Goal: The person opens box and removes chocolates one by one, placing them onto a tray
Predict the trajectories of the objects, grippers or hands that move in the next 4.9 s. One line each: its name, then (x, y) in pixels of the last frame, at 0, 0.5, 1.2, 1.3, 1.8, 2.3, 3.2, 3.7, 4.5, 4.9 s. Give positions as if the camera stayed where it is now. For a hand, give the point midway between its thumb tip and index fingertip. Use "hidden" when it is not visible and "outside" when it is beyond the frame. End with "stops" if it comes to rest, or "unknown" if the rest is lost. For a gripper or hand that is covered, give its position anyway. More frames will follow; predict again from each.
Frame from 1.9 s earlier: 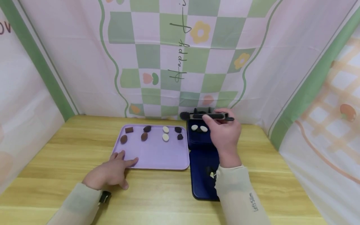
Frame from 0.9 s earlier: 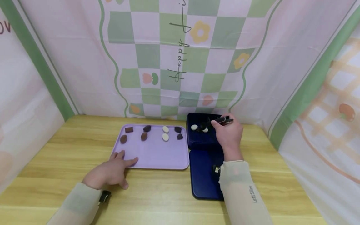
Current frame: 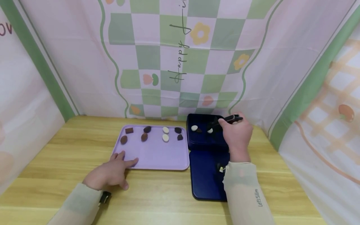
black kitchen tongs: (226, 121) (214, 119) (155, 129) (149, 131) (134, 137) (154, 130) (182, 117) (216, 108) (213, 114) (213, 115)
round white chocolate: (210, 131) (188, 127) (151, 139) (146, 141) (123, 149) stops
right hand: (232, 119) (223, 115) (163, 125) (157, 127) (142, 134) (161, 128) (192, 111) (222, 108) (219, 114) (220, 115)

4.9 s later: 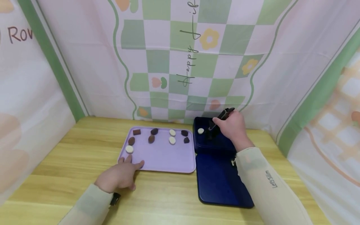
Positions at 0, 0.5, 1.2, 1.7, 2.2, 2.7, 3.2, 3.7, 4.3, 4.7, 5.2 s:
black kitchen tongs: (220, 118) (232, 120) (200, 119) (176, 128) (173, 131) (169, 133) (209, 114) (222, 120) (220, 120) (227, 122) (229, 122)
dark triangular chocolate: (208, 134) (207, 135) (170, 134) (156, 144) (152, 147) (149, 149) stops
oval white chocolate: (201, 131) (201, 131) (201, 131) (201, 131) (201, 131) (201, 131) (201, 131) (201, 131) (201, 132) (208, 136) (211, 136)
right hand: (227, 118) (243, 112) (214, 110) (187, 121) (181, 126) (178, 128) (217, 108) (231, 115) (231, 115) (235, 118) (237, 118)

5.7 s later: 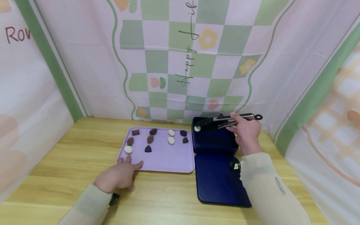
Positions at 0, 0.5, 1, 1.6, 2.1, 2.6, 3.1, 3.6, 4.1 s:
black kitchen tongs: (228, 121) (202, 128) (192, 134) (193, 134) (199, 129) (238, 121) (275, 141) (278, 154) (276, 168)
oval white chocolate: (197, 129) (178, 141) (173, 148) stops
right hand: (242, 112) (212, 121) (200, 131) (201, 131) (212, 125) (256, 118) (287, 136) (291, 156) (299, 179)

